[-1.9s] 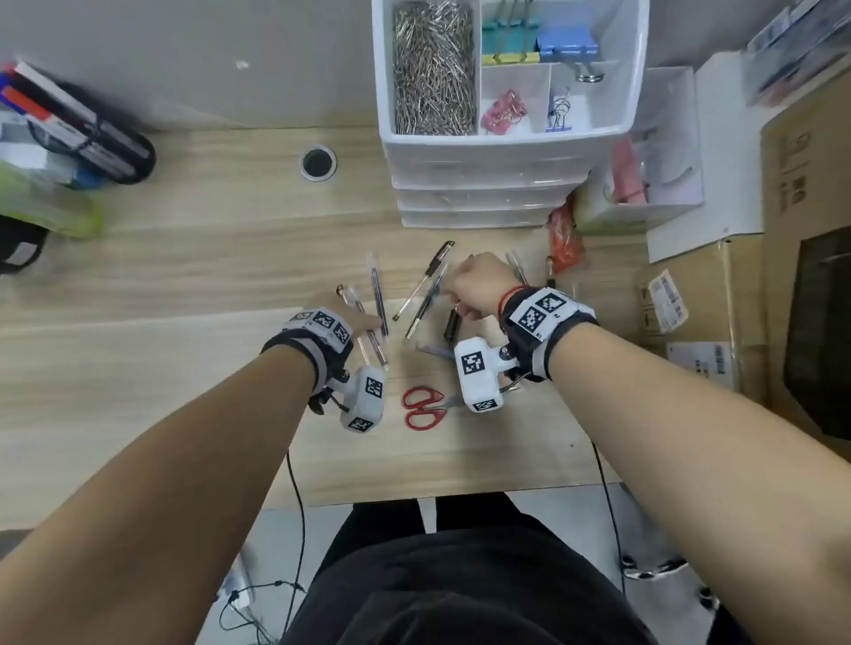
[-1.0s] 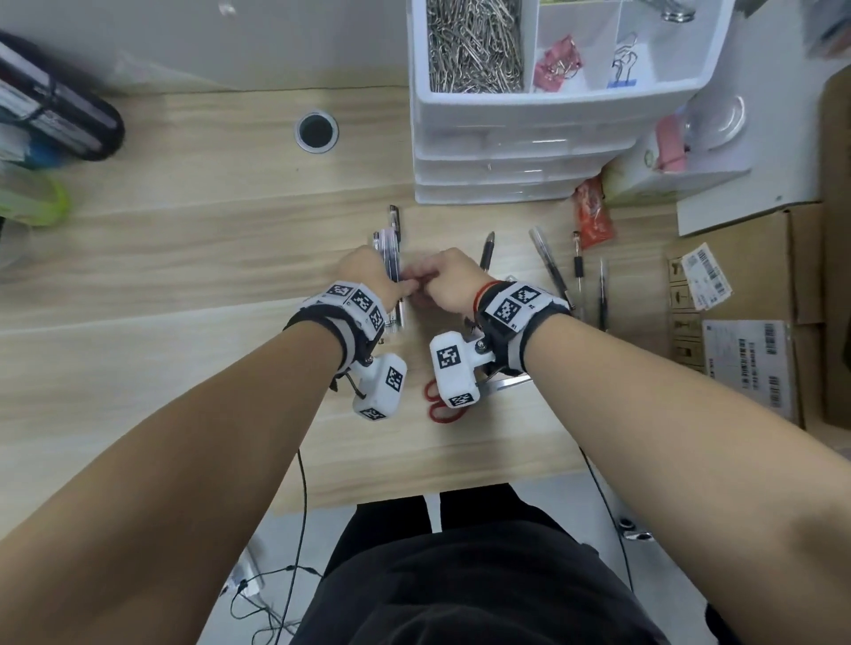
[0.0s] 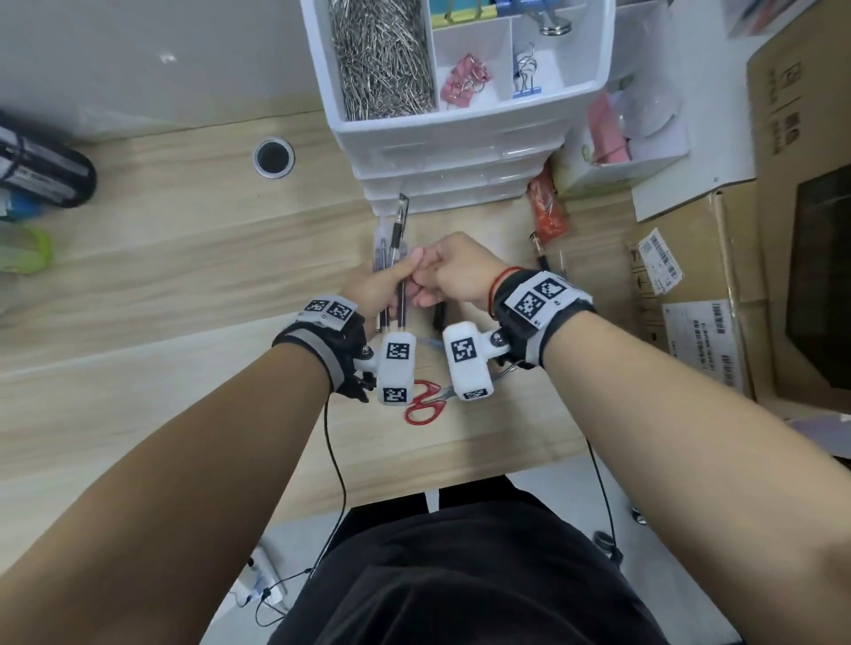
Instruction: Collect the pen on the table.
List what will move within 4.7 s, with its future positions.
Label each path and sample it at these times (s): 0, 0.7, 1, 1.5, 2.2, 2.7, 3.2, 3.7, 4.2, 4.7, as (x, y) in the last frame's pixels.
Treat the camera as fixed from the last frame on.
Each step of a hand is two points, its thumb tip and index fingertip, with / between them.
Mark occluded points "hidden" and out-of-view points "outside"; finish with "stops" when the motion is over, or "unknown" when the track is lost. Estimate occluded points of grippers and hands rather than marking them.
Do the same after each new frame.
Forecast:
bunch of black pens: (394, 259) (389, 266) (379, 273) (375, 292) (377, 284) (372, 282) (363, 284) (349, 272) (366, 280) (343, 276)
left hand: (422, 251)/(412, 280) (424, 254)/(419, 284) (409, 266)/(398, 282) (410, 284)/(396, 301) (417, 272)/(409, 287) (410, 301)/(404, 307) (405, 312)/(391, 321) (396, 292)/(386, 300) (412, 301)/(399, 306) (392, 281)/(370, 284)
right hand: (418, 280)/(413, 287) (411, 296)/(420, 310) (537, 265)/(544, 268) (552, 284)/(583, 276) (408, 270)/(431, 290) (382, 279)/(396, 207) (379, 281)/(395, 188) (365, 257)/(373, 176) (346, 224)/(369, 186) (409, 206)/(408, 201)

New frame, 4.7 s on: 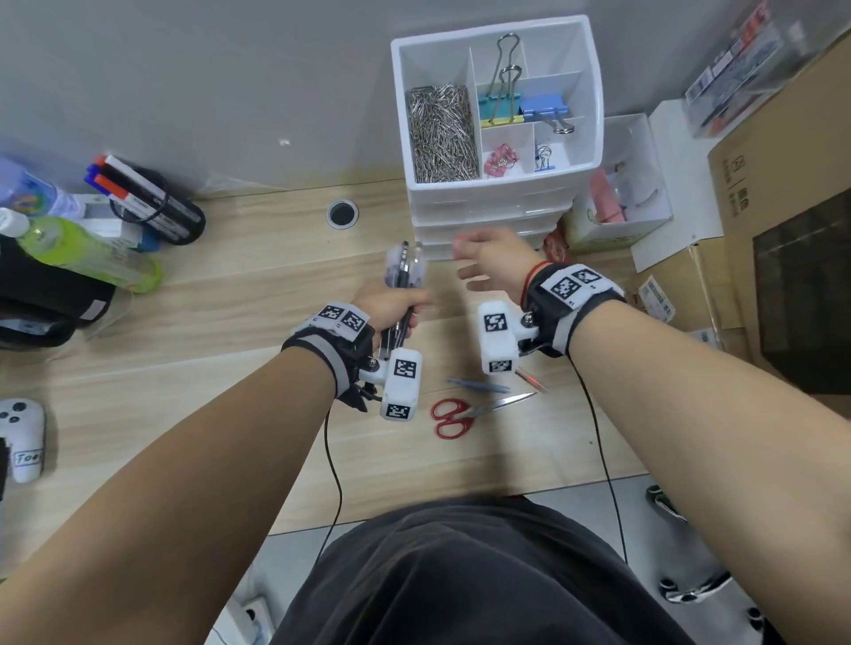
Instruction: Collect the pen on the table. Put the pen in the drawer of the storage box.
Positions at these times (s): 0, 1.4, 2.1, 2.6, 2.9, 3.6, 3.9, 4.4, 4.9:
bunch of black pens: (400, 295) (433, 237) (475, 243) (458, 243) (457, 245) (465, 247) (463, 242) (460, 246) (468, 242)
clear plastic drawer: (492, 211) (508, 232) (504, 246) stops
left hand: (438, 301)/(421, 302) (468, 240)/(452, 241) (496, 254)/(496, 261) (446, 252)/(421, 242) (454, 258)/(423, 248) (446, 265)/(423, 251) (456, 252)/(424, 247) (449, 260)/(422, 251) (470, 252)/(426, 262)
right hand: (454, 245)/(452, 243) (486, 258)/(499, 285) (454, 239)/(466, 258) (442, 258)/(470, 260) (467, 244)/(474, 238) (499, 234)/(524, 239) (454, 264)/(496, 235) (472, 264)/(497, 245) (480, 265)/(514, 240)

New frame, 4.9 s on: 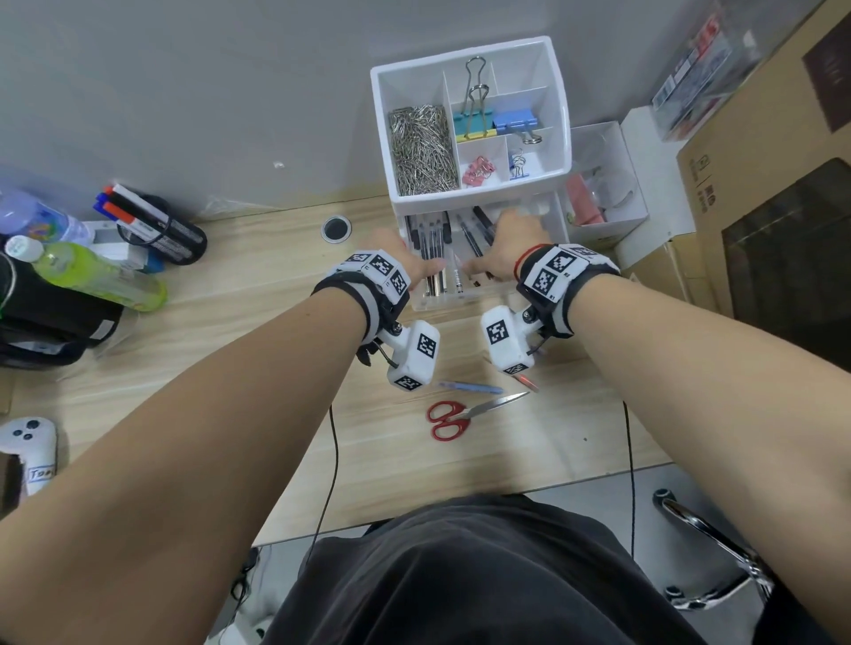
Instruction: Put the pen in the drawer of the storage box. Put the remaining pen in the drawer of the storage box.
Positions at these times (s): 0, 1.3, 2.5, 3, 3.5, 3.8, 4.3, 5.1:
pink and purple pen: (520, 339) (520, 339) (520, 339) (520, 339) (520, 339) (520, 339) (520, 339) (502, 322)
orange pen: (524, 380) (524, 380) (524, 380) (524, 380) (524, 380) (524, 380) (524, 380) (497, 357)
clear plastic drawer: (481, 253) (481, 253) (481, 253) (481, 253) (482, 249) (475, 233) (477, 219) (476, 217)
left hand: (453, 256)/(412, 268) (454, 243)/(395, 224) (443, 243)/(417, 267) (440, 250)/(411, 270) (443, 309)/(390, 241) (427, 259)/(375, 193) (414, 219)/(385, 195) (459, 383)/(444, 364)
right hand: (464, 269)/(496, 244) (457, 269)/(484, 257) (478, 248)/(502, 253) (492, 260)/(511, 257) (522, 289)/(555, 279) (507, 265)/(521, 252) (505, 250)/(506, 215) (499, 372)/(514, 335)

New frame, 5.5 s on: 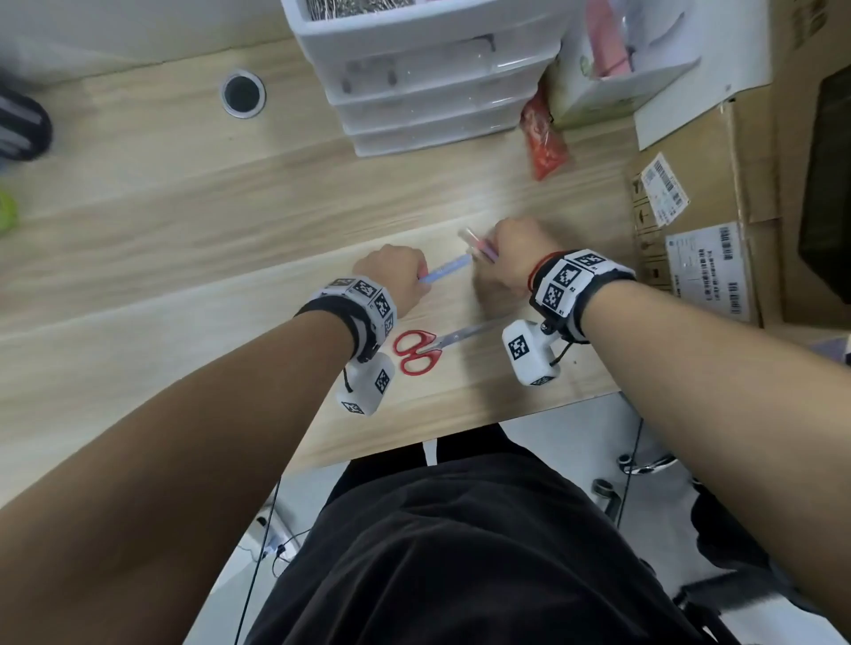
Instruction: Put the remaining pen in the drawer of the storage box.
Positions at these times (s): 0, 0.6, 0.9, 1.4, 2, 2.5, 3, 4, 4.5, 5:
blue pen: (445, 269) (417, 189) (409, 170) (402, 162) (410, 151) (386, 158) (307, 168) (325, 212) (411, 187) (404, 148)
pink and purple pen: (481, 246) (464, 180) (455, 170) (436, 157) (442, 146) (417, 176) (387, 199) (321, 247) (428, 196) (378, 182)
orange pen: (463, 261) (437, 217) (421, 201) (420, 171) (418, 131) (401, 147) hidden hidden (419, 196) (394, 157)
clear plastic drawer: (441, 106) (441, 106) (441, 106) (441, 106) (441, 106) (441, 106) (440, 100) (448, 138) (454, 149) (454, 149)
left hand: (424, 279)/(421, 278) (442, 218)/(435, 227) (414, 194)/(408, 218) (387, 118)/(427, 188) (386, 76)/(420, 174) (421, 151)/(429, 171) (341, 141)/(347, 175) (367, 165)/(358, 190) (410, 176)/(427, 170) (377, 164)/(387, 147)
right hand: (476, 257)/(501, 263) (441, 173)/(441, 193) (440, 191)/(435, 190) (418, 182)/(467, 183) (416, 169)/(449, 200) (408, 208)/(412, 223) (431, 131)/(437, 127) (438, 170)/(452, 196) (410, 144)/(428, 188) (408, 176)/(418, 179)

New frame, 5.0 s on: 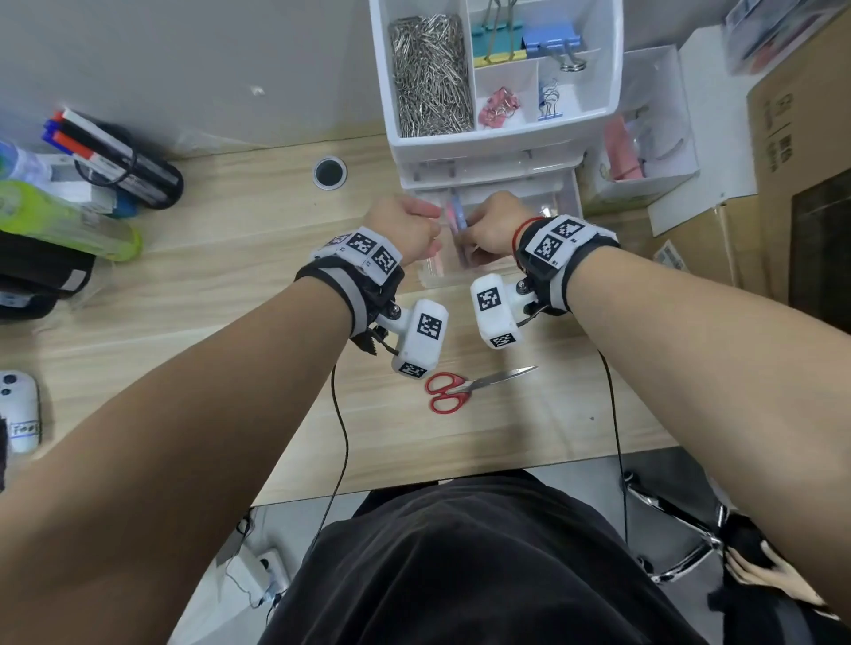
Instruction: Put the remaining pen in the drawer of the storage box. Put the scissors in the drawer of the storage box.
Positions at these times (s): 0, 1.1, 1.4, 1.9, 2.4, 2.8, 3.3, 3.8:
pink and purple pen: (437, 246) (421, 222) (421, 222) hidden hidden hidden hidden hidden
orange pen: (449, 229) (432, 221) (432, 221) hidden hidden hidden hidden hidden
clear plastic drawer: (495, 229) (490, 229) (489, 216) (487, 190) stops
clear plastic drawer: (482, 205) (482, 205) (482, 205) (482, 205) (482, 205) (483, 200) (486, 223) (482, 237)
left hand: (434, 233)/(443, 220) (448, 279)/(416, 259) (439, 249)/(402, 222) (422, 186)/(394, 158) (439, 226)/(411, 215) (442, 228)/(428, 214) (442, 244)/(446, 235) (424, 240)/(435, 202)
right hand: (456, 243)/(464, 246) (510, 264)/(529, 270) (529, 252)/(553, 254) (523, 203)/(512, 182) (479, 245)/(482, 237) (475, 216)/(476, 219) (464, 264)/(478, 275) (495, 243)/(507, 205)

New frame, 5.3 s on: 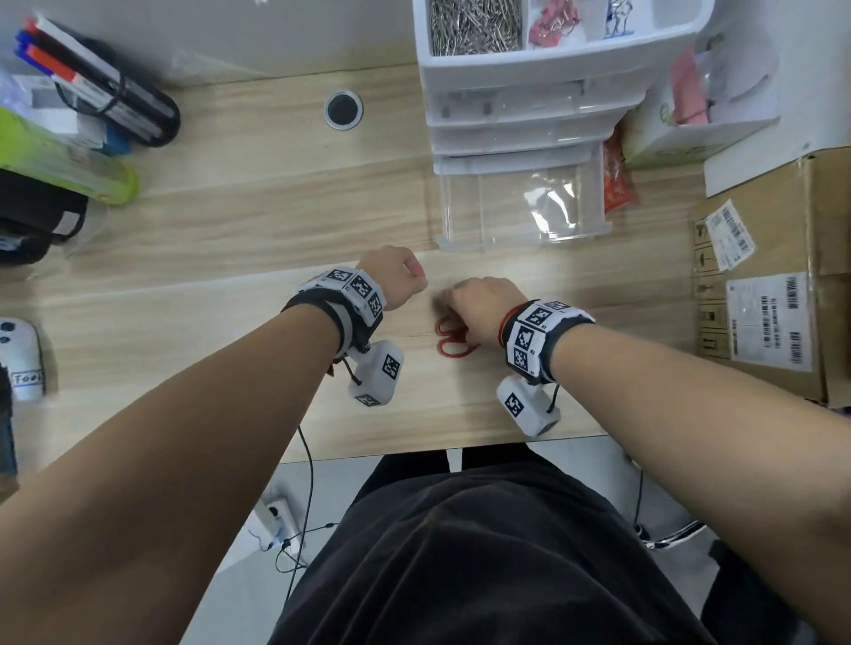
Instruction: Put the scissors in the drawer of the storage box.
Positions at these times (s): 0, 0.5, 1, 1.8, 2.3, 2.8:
red-handled scissors: (468, 332) (485, 317) (499, 315) (541, 189) (529, 189) (526, 171)
clear plastic drawer: (520, 203) (520, 203) (520, 203) (520, 203) (520, 203) (517, 182)
left hand: (424, 278)/(419, 278) (434, 276)/(428, 275) (451, 306)/(450, 280) (454, 195)/(430, 175) (453, 229)/(445, 219) (443, 193)/(433, 199)
right hand: (473, 326)/(460, 311) (459, 336)/(459, 291) (498, 318)/(497, 304) (555, 178)/(559, 179) (573, 178)/(562, 164) (595, 187)/(600, 199)

